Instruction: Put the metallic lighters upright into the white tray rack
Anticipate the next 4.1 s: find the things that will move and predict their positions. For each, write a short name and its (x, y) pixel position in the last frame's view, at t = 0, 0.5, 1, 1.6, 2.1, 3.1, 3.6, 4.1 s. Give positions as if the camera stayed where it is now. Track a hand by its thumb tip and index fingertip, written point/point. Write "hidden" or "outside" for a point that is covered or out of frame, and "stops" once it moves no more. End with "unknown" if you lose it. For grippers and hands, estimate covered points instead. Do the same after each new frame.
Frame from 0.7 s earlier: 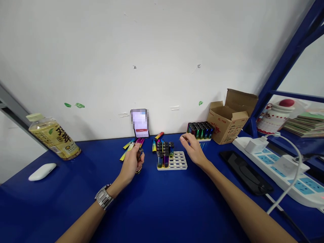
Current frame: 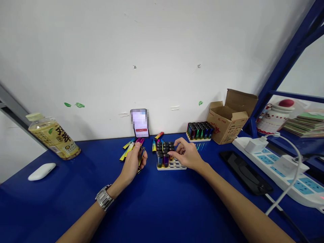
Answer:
gold gradient metallic lighter: (141, 157) (161, 152) (176, 151) (173, 158) (170, 156) stops
blue-gold metallic lighter: (154, 146) (154, 146) (154, 146) (154, 146) (152, 146) (185, 139) (188, 139) (185, 146)
yellow-gold metallic lighter: (124, 155) (124, 155) (124, 155) (124, 155) (124, 155) (130, 151) stops
yellow-gold metallic lighter: hidden (129, 150) (129, 150) (129, 150) (129, 150) (135, 158) stops
left hand: (140, 142)/(146, 157) (156, 158)/(160, 148) (142, 150)/(142, 151) (141, 155)/(138, 156) (153, 158)/(154, 155) (143, 148)/(146, 145) (130, 149)/(128, 151) (132, 151)/(130, 152)
right hand: (170, 152)/(174, 149) (157, 158)/(157, 156) (176, 147)/(183, 154) (172, 158)/(181, 161) (177, 141)/(177, 155) (182, 137)/(179, 139) (187, 134)/(188, 147) (185, 136)/(185, 149)

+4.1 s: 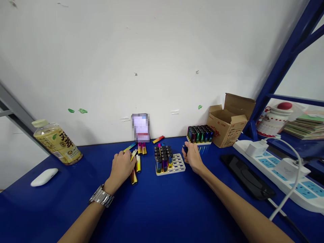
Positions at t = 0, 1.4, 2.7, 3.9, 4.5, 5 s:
blue-gold metallic lighter: (185, 150) hidden (171, 164) stops
yellow-gold metallic lighter: (134, 155) (163, 157) (186, 146) hidden hidden hidden
yellow-gold metallic lighter: (138, 164) (138, 164) (137, 157) (162, 155) (185, 148) (185, 148)
blue-gold metallic lighter: hidden (125, 158) (125, 158) (125, 158) (141, 151) (150, 147)
blue-gold metallic lighter: (130, 147) (130, 147) (130, 147) (130, 147) (132, 146) (140, 152)
left hand: (133, 156)/(131, 157) (158, 166)/(164, 158) (137, 157)/(134, 163) (157, 164)/(161, 147) (141, 153)/(137, 147) (152, 157)/(153, 151)
right hand: (185, 140)/(185, 153) (163, 158)/(156, 152) (187, 138)/(183, 150) (162, 157)/(157, 154) (180, 143)/(188, 153) (181, 149)/(188, 155)

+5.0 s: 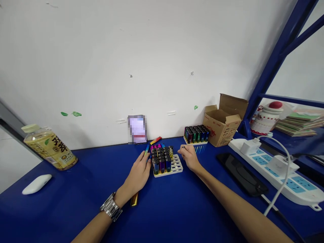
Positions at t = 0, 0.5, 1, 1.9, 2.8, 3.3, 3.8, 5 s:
yellow-gold metallic lighter: (182, 149) (182, 151) (182, 153) (173, 154) (172, 155) (172, 155) (172, 155) hidden
blue-gold metallic lighter: (147, 149) (146, 152) (143, 155) (141, 155) (186, 142) (187, 147) (183, 149) hidden
blue-gold metallic lighter: (137, 154) (147, 162) (147, 162) (147, 162) (146, 162) (146, 162) (146, 161) (168, 160)
left hand: (149, 159)/(151, 152) (145, 158)/(148, 156) (141, 159)/(143, 162) (140, 157)/(139, 159) (146, 157)/(147, 156) (147, 162)/(143, 165) (147, 161)/(142, 165) (159, 170)/(158, 168)
right hand: (178, 150)/(185, 156) (179, 149)/(185, 156) (179, 143)/(176, 147) (172, 152)/(171, 152) (183, 140)/(181, 141) (186, 138)/(188, 150) (184, 139)/(183, 152) (163, 155)/(159, 156)

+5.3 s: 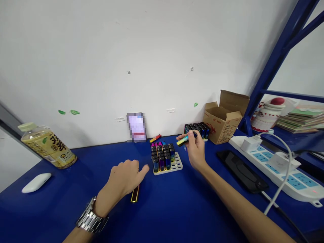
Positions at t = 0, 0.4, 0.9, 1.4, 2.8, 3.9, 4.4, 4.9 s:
blue-gold metallic lighter: (185, 139) (188, 139) (186, 145) hidden (174, 159) (165, 154) stops
pink-gold metallic lighter: (135, 194) (142, 162) (143, 153) (143, 150) (137, 150) (137, 143) stops
blue-gold metallic lighter: hidden hidden hidden hidden (163, 143) hidden (168, 138) (169, 139)
left hand: (144, 166)/(136, 177) (145, 162)/(140, 167) (145, 153)/(140, 156) (144, 150)/(136, 158) (142, 148)/(141, 150) (142, 139)/(139, 148) (142, 138)/(140, 147) (142, 137)/(141, 146)
right hand: (190, 132)/(186, 136) (183, 135)/(184, 143) (182, 144)/(188, 151) unknown

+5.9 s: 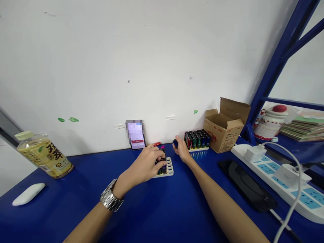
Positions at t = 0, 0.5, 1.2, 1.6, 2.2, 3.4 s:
blue-gold metallic lighter: hidden hidden (168, 146) (170, 153) stops
left hand: (168, 161)/(166, 162) (170, 162)/(167, 166) (159, 146)/(157, 153) (144, 144)/(145, 150) (150, 159)/(154, 151) unknown

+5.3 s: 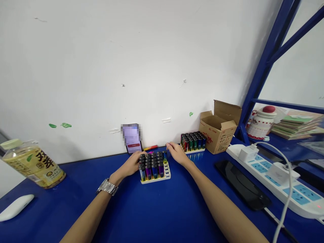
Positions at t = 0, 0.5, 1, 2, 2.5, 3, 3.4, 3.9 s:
pink-gold metallic lighter: hidden hidden hidden (138, 160) (138, 160) (142, 152) (146, 144) (141, 142)
pink-gold metallic lighter: hidden hidden hidden hidden hidden hidden (155, 141) (173, 130)

